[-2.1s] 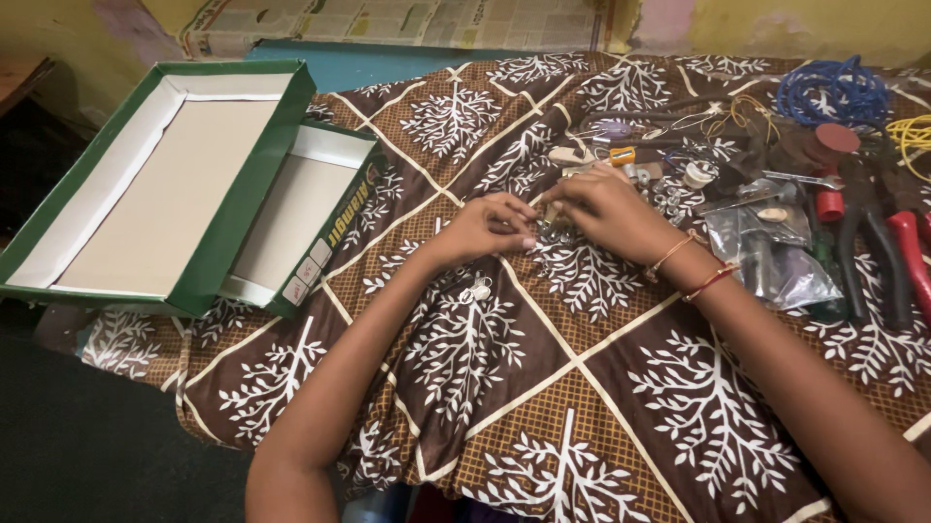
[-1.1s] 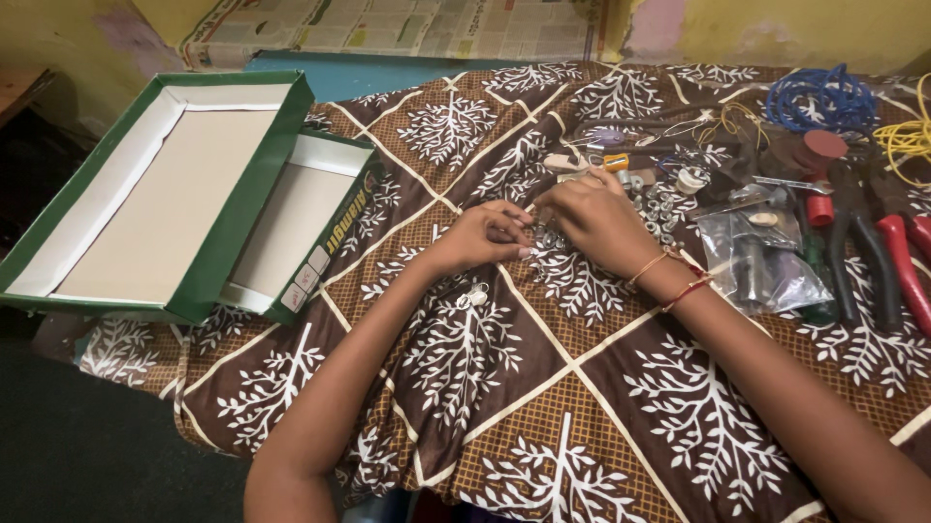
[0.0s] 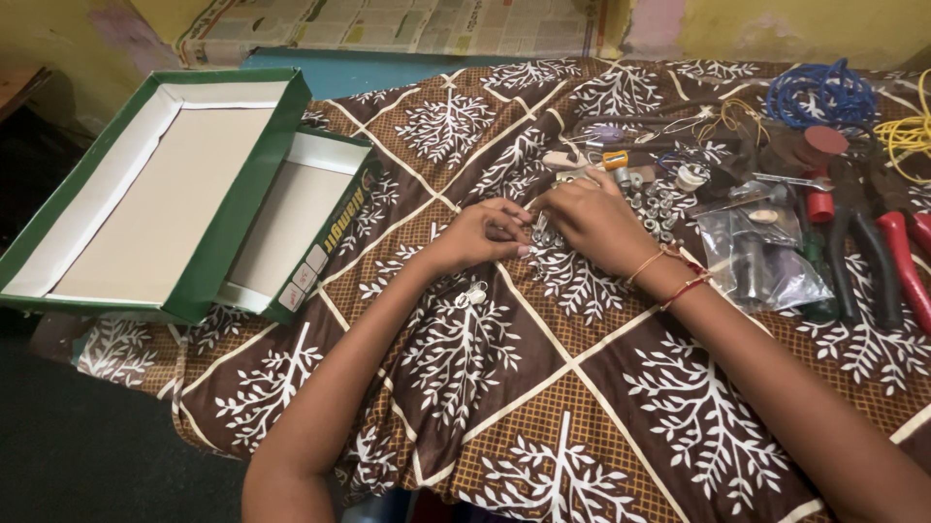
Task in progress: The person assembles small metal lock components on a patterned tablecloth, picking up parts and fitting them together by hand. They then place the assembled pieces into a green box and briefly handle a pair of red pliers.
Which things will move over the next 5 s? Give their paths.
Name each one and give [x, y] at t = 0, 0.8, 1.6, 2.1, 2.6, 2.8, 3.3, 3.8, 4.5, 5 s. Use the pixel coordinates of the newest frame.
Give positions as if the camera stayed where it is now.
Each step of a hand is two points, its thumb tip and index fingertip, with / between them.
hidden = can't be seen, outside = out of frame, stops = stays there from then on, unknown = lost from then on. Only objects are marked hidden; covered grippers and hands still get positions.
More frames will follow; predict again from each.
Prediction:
left hand: [523, 252]/[526, 243] [520, 239]/[521, 239] [515, 216]/[519, 219] [515, 219]/[519, 222] [523, 239]/[525, 227] [522, 238]/[525, 225] [520, 243]/[524, 225] [518, 236]/[516, 227] stops
right hand: [554, 218]/[541, 209] [526, 238]/[528, 226] [556, 217]/[528, 190] [535, 216]/[537, 210] [538, 224]/[541, 214] [538, 228]/[538, 218] [536, 222]/[537, 214] [535, 223]/[541, 217] [541, 267]/[544, 262] [530, 255]/[519, 248]

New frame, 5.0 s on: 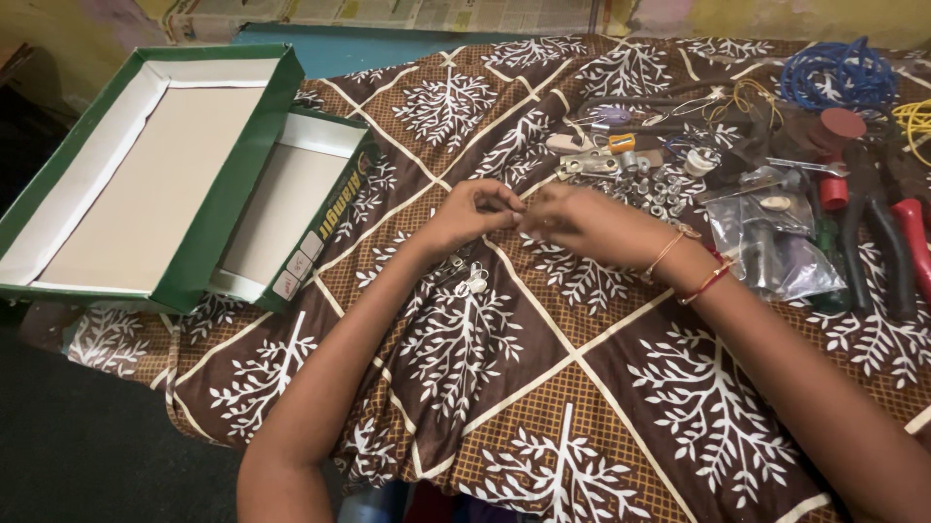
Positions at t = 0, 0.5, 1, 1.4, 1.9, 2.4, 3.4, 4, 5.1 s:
silver zipper slider with long tab: hidden hidden hidden hidden hidden [483, 233] [504, 219] hidden [518, 220]
left hand: [514, 219]/[520, 210] [510, 206]/[514, 196] [511, 204]/[515, 195] [503, 199]/[506, 189] [484, 223]/[493, 208] [476, 243]/[487, 217] [495, 248]/[511, 221] [491, 247]/[503, 223] [502, 229]/[511, 214]
right hand: [534, 241]/[522, 233] [530, 223]/[528, 211] [523, 228]/[525, 215] [517, 237]/[510, 218] [486, 266]/[475, 239] [503, 243]/[491, 224] [532, 201]/[512, 171] [504, 234]/[488, 215] [525, 202]/[526, 188]

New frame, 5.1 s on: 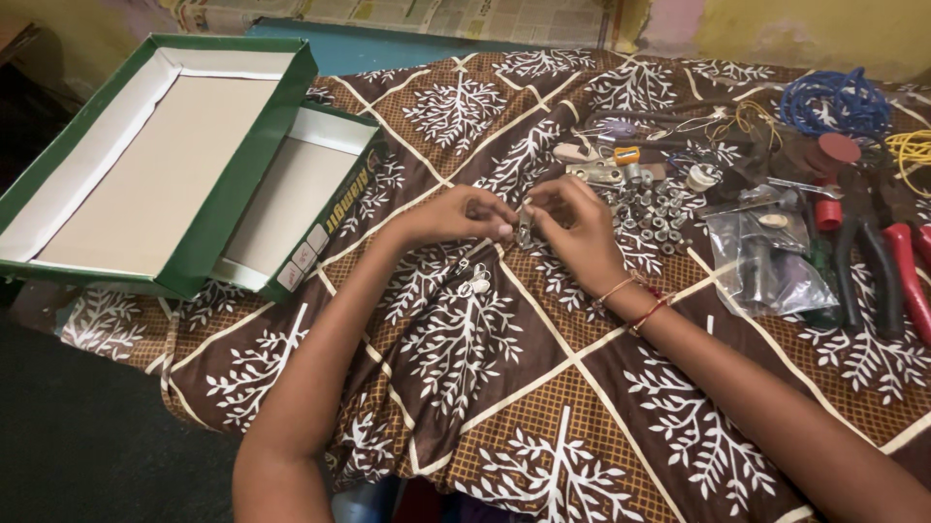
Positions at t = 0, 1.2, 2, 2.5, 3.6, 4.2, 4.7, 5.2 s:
shiny silver zipper slider: [474, 286] [474, 286] [484, 259] [525, 218] [535, 231] stops
left hand: [508, 236]/[516, 222] [496, 239]/[509, 226] [470, 256]/[497, 230] [519, 226]/[520, 221] [529, 219]/[531, 218] [535, 218]/[534, 219] [519, 224]/[524, 220] [520, 224]/[526, 222]
right hand: [531, 211]/[533, 197] [496, 256]/[494, 243] [509, 231]/[510, 229] [535, 203]/[534, 205] [541, 242]/[547, 236] [594, 191]/[593, 188] [556, 220]/[554, 204] [551, 219]/[549, 210]

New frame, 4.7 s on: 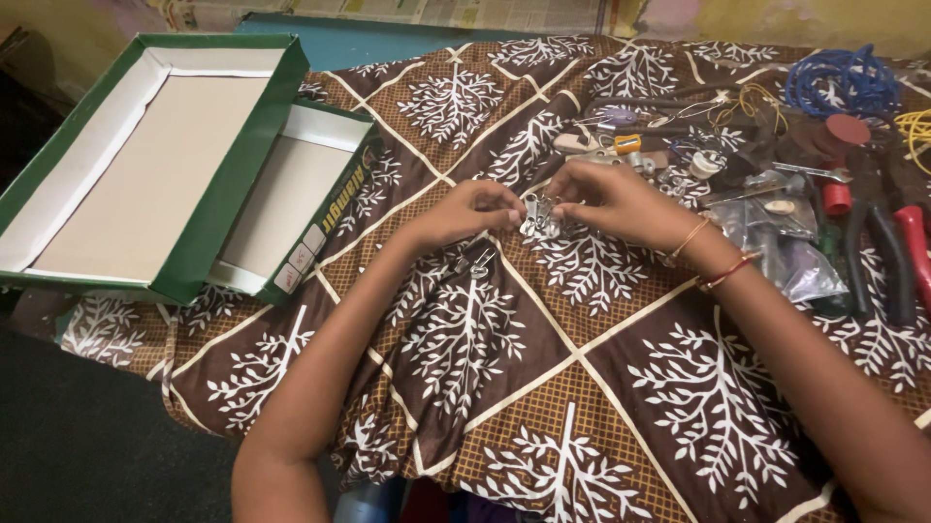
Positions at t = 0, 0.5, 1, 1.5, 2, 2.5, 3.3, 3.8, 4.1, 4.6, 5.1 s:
dark metal zipper slider: [482, 264] [482, 264] [482, 264] [482, 264] [477, 268] [495, 264] [556, 231] hidden hidden hidden hidden
left hand: [518, 219]/[523, 214] [519, 218]/[525, 216] [520, 218]/[525, 215] [481, 249]/[485, 234] [454, 277]/[468, 251] [486, 274]/[485, 261] [540, 240]/[544, 228] [538, 247]/[541, 233] [525, 232]/[527, 220] [439, 274]/[461, 245] [410, 257]/[422, 236]
right hand: [555, 214]/[554, 197] [551, 213]/[548, 204] [549, 213]/[556, 201] [554, 200]/[555, 193] [503, 277]/[492, 258] [501, 270]/[509, 257] [583, 234]/[571, 230] [567, 227]/[558, 213] [561, 232]/[554, 222] [499, 289]/[449, 264] [499, 290]/[473, 281]

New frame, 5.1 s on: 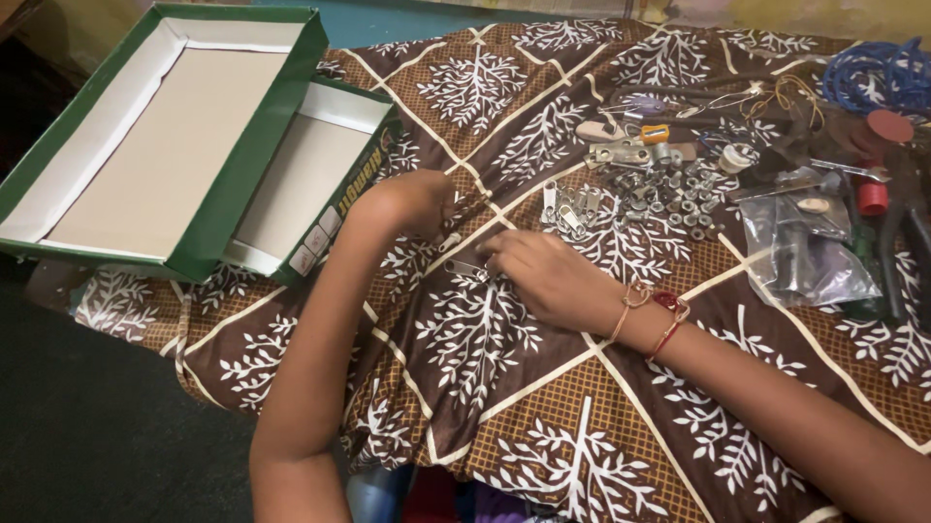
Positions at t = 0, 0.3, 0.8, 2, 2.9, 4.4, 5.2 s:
silver zipper slider with flat tab: [468, 270] [459, 266] [467, 269] [488, 246] [570, 207] hidden hidden
left hand: [428, 241]/[439, 221] [439, 248]/[444, 228] [461, 255]/[474, 228] [481, 250]/[483, 228] [551, 203]/[549, 188] stops
right hand: [519, 276]/[493, 266] [520, 289]/[474, 268] [510, 284]/[482, 266] [515, 288]/[503, 273] [602, 215]/[595, 206] [607, 216]/[600, 207] [602, 209]/[590, 192]

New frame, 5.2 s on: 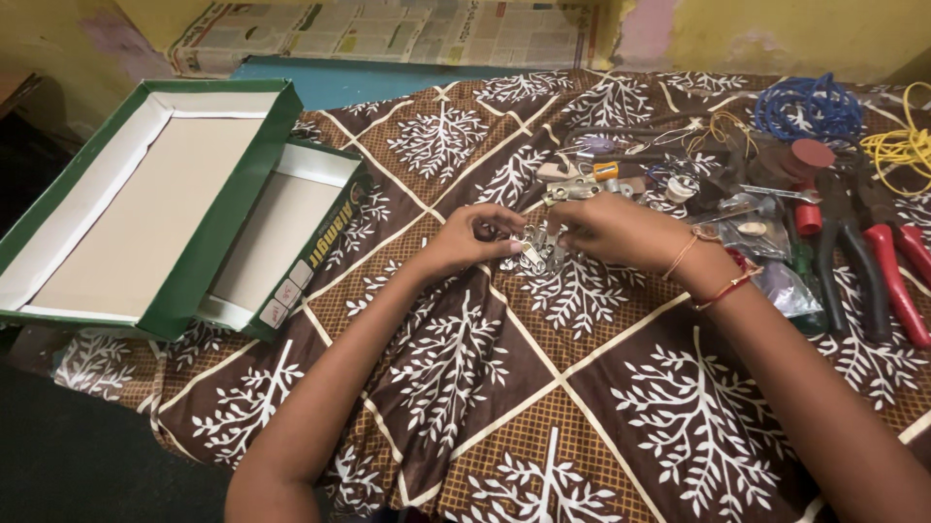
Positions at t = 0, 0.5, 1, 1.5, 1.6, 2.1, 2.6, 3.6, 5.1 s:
left hand: [519, 249]/[522, 227] [518, 249]/[522, 227] [517, 236]/[514, 223] [511, 227]/[515, 219] [510, 230]/[513, 219] [512, 230]/[516, 219] [512, 231]/[517, 221] [519, 239]/[520, 224] [517, 239]/[520, 224]
right hand: [564, 247]/[553, 232] [565, 235]/[557, 223] [545, 245]/[538, 237] [526, 264]/[522, 252] [526, 266]/[521, 254] [530, 258]/[532, 248] [529, 266]/[523, 255] [557, 245]/[528, 236] [550, 236]/[559, 226]

